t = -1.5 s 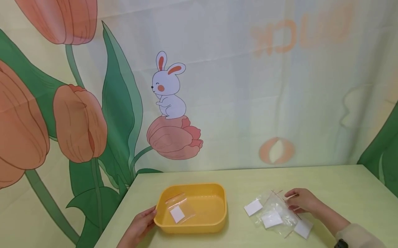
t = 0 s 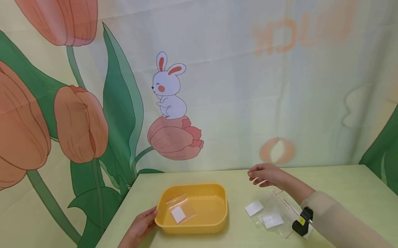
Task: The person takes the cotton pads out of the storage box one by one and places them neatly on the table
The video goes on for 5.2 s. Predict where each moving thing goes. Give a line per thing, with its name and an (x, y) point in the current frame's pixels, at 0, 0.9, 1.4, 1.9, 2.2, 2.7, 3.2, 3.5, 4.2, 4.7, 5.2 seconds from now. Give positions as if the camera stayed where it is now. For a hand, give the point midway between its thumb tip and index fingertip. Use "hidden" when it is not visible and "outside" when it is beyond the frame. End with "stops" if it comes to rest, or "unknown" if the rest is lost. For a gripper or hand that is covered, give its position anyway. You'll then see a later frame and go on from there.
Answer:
cotton pad in clear zip bag: (181, 209) (181, 209) (181, 209) (181, 209) (181, 209) (175, 211) (176, 210) (177, 210) (180, 206) (184, 202) (191, 199)
right hand: (238, 169) (202, 168) (189, 177) (186, 190) (186, 190) (182, 195) (179, 197) (178, 197) (179, 191) (183, 187) (191, 183)

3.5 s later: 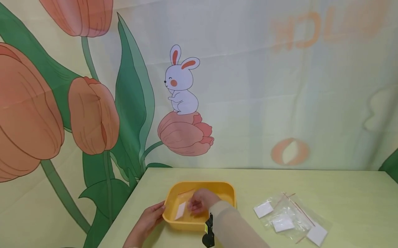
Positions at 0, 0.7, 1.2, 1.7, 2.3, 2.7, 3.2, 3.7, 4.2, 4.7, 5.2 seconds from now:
cotton pad in clear zip bag: (184, 207) (188, 203) (192, 199) (199, 197) (212, 197) (229, 196) (263, 196) (294, 196) (299, 205) (290, 202) (285, 203)
right hand: (186, 194) (187, 188) (192, 184) (199, 181) (209, 181) (225, 181) (257, 181) (284, 183) (288, 190) (280, 187) (280, 190)

